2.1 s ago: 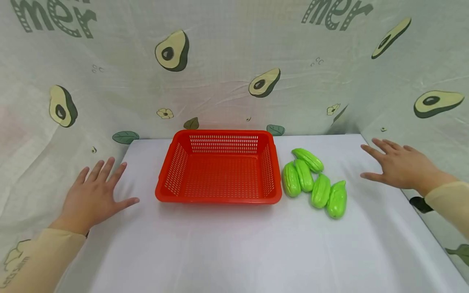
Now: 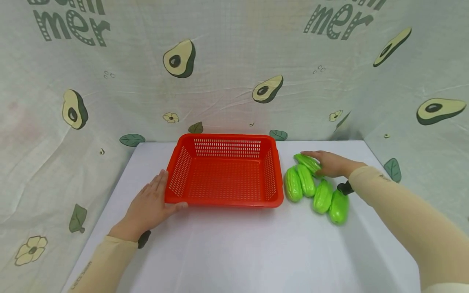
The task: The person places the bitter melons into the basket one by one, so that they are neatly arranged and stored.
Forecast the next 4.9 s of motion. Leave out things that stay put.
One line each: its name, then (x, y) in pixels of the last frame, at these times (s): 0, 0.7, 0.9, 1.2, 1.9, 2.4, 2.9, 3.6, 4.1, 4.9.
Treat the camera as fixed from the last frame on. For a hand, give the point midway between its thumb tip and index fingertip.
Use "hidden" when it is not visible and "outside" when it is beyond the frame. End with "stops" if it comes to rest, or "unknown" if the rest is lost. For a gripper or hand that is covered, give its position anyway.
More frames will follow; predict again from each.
green bitter melon: (309, 164) (311, 159) (314, 151) (309, 135) (226, 146) (206, 165) (199, 169) (197, 172) (191, 172) (193, 173)
right hand: (312, 165) (312, 162) (314, 152) (309, 136) (225, 147) (203, 165) (196, 171) (193, 171) (191, 170) (248, 136)

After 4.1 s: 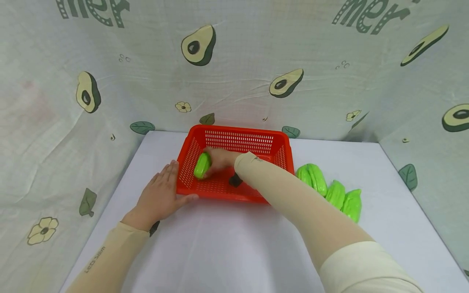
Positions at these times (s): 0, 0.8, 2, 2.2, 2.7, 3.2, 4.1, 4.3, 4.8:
green bitter melon: (304, 176) (304, 176) (304, 176) (312, 184) (311, 185) (311, 184) (330, 158) (329, 151) (306, 139)
right hand: (203, 163) (266, 131) (308, 182) (308, 185) (307, 186) (305, 187) (326, 162) (326, 155) (302, 142)

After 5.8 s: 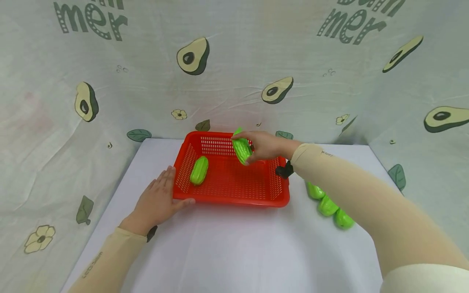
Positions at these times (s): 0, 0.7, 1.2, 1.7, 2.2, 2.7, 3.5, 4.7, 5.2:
green bitter melon: (242, 148) (220, 160) (213, 168) stops
green bitter melon: (315, 190) (315, 190) (315, 190) (315, 190) (315, 190) (315, 190) (315, 190) (311, 179) (312, 178)
right hand: (239, 152) (215, 162) (209, 170) (207, 171) (207, 170) (241, 139) (317, 179) (309, 180) (308, 180)

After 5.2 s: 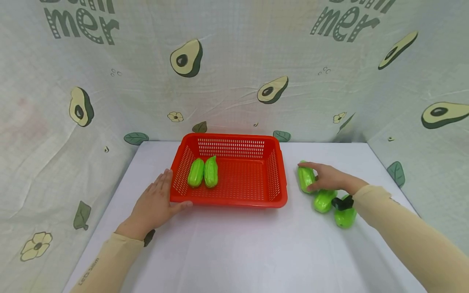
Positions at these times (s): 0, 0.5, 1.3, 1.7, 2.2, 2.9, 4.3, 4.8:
green bitter melon: (306, 178) (310, 170) (314, 152) (287, 144) (246, 150) (226, 160) (223, 171) (224, 172)
right hand: (306, 179) (310, 172) (315, 153) (288, 146) (245, 151) (222, 161) (219, 169) (225, 157)

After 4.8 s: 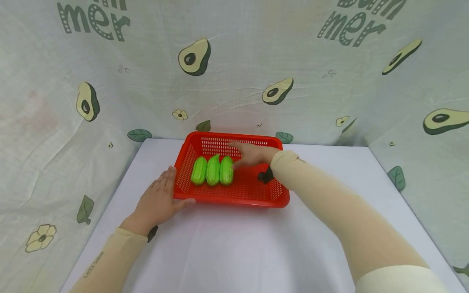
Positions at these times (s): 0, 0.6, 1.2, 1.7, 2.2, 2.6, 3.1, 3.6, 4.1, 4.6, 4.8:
green bitter melon: (330, 198) (330, 198) (330, 198) (330, 198) (323, 196) (319, 196) (315, 195) (316, 195) (327, 167) (293, 146) (275, 145)
right hand: (229, 156) (306, 151) (340, 185) (336, 192) (325, 191) (317, 194) (310, 196) (312, 194) (324, 165) (290, 143) (272, 142)

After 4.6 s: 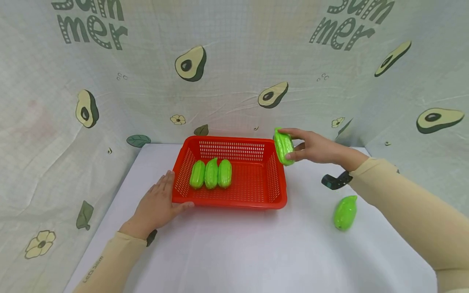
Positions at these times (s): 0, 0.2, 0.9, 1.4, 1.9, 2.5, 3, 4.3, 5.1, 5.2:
green bitter melon: (284, 147) (268, 147) (244, 158) (238, 167) (237, 170) (237, 173) stops
right hand: (285, 145) (268, 144) (240, 156) (234, 165) (233, 169) (232, 172) (233, 172) (245, 154) (366, 199) (364, 203)

